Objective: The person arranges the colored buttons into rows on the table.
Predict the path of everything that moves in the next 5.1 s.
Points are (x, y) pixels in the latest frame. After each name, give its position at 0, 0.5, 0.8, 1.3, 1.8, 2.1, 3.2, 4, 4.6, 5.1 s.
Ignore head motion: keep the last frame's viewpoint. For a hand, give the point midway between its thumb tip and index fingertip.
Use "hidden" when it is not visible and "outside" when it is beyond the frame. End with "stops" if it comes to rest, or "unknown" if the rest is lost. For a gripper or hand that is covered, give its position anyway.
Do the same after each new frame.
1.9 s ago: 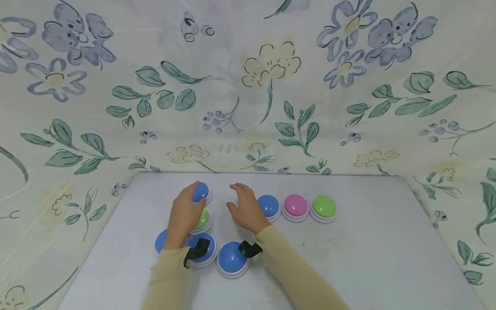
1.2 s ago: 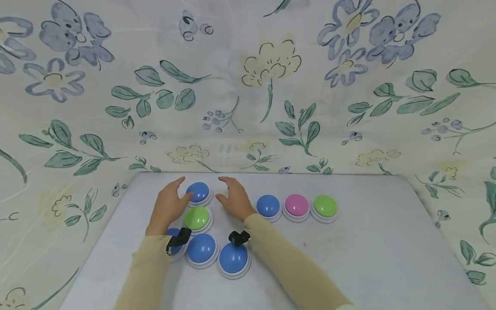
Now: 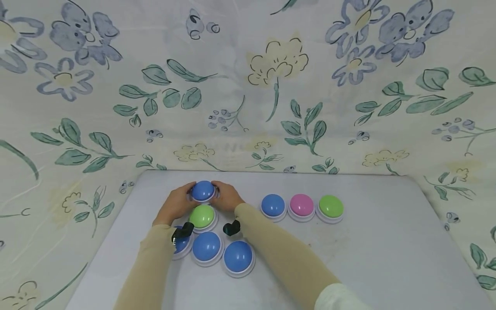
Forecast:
blue button with white base: (203, 191) (204, 192) (203, 189) (202, 187) (203, 189) (206, 193) (225, 199) (235, 202) (240, 204) (242, 206)
left hand: (187, 191) (187, 191) (186, 189) (184, 187) (184, 189) (188, 193) (206, 200) (217, 203) (221, 204) (224, 206)
right hand: (200, 189) (200, 190) (199, 187) (198, 185) (200, 187) (203, 191) (221, 198) (231, 202) (235, 205) (236, 207)

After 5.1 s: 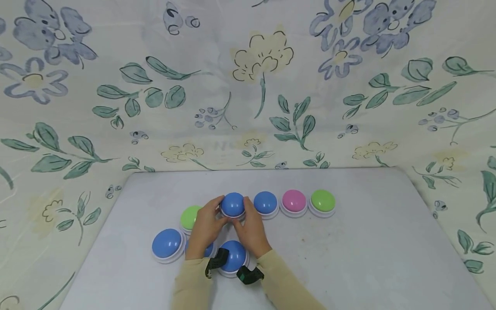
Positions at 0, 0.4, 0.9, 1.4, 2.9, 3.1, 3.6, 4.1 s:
left hand: (215, 206) (215, 206) (216, 205) (217, 205) (210, 214) (209, 219) (208, 235) (207, 255)
right hand: (227, 207) (227, 207) (225, 208) (224, 209) (229, 232) (230, 236) (229, 243) (226, 247)

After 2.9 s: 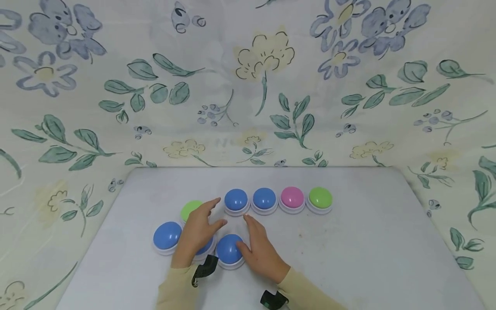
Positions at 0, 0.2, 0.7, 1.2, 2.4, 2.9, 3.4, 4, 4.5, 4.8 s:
blue button with white base: (230, 250) (230, 250) (230, 250) (230, 250) (232, 250) (234, 249) (237, 245) (245, 242) (256, 238) (265, 236)
left hand: (211, 209) (210, 214) (208, 229) (207, 248) (214, 256) (216, 252) (219, 249) (227, 244) (237, 240) (245, 238)
right hand: (229, 226) (230, 230) (229, 237) (226, 241) (224, 247) (226, 248) (227, 244) (236, 240) (248, 237) (255, 235)

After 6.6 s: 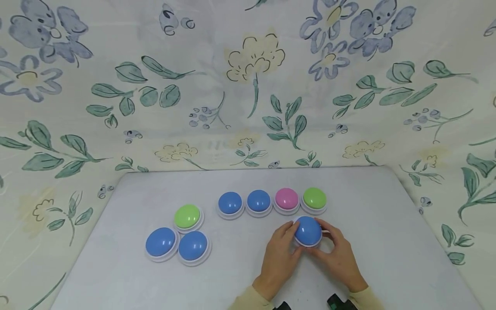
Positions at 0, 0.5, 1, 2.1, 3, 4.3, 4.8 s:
blue button with white base: (308, 232) (316, 230) (325, 230) stops
left hand: (287, 232) (296, 231) (304, 232) (305, 234) (306, 232) (297, 229) (274, 225)
right hand: (297, 232) (306, 230) (313, 230) (315, 229) (317, 228) (320, 224) (299, 219)

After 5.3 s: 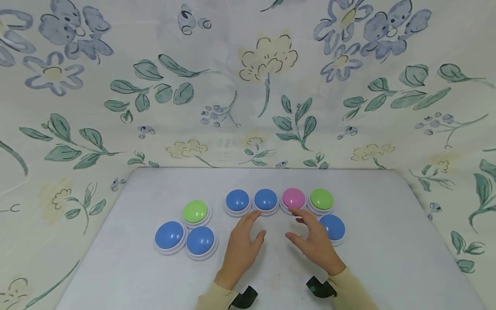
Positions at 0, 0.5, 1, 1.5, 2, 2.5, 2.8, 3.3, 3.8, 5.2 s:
blue button with white base: (201, 241) (201, 241) (201, 241) (201, 241) (201, 241) (202, 244) (202, 245) (202, 245) (203, 246) (230, 241)
left hand: (250, 220) (223, 223) (198, 227) (185, 236) (182, 242) (186, 248) (187, 248) (189, 247) (191, 247) (214, 240)
right hand: (274, 220) (251, 222) (227, 225) (209, 233) (200, 237) (195, 242) (197, 243) (196, 244) (197, 243) (221, 237)

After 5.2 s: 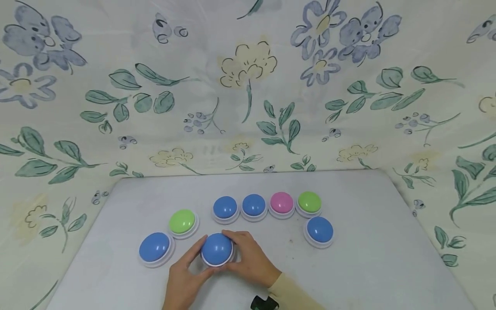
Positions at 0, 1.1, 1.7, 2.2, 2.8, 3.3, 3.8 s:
blue button with white base: (217, 250) (250, 240) (263, 235) (273, 232) (280, 232) (284, 233) (284, 233)
left hand: (201, 249) (232, 240) (246, 234) (256, 231) (262, 230) (266, 231) (267, 231)
right hand: (208, 246) (240, 238) (254, 233) (264, 230) (272, 230) (276, 230) (277, 231)

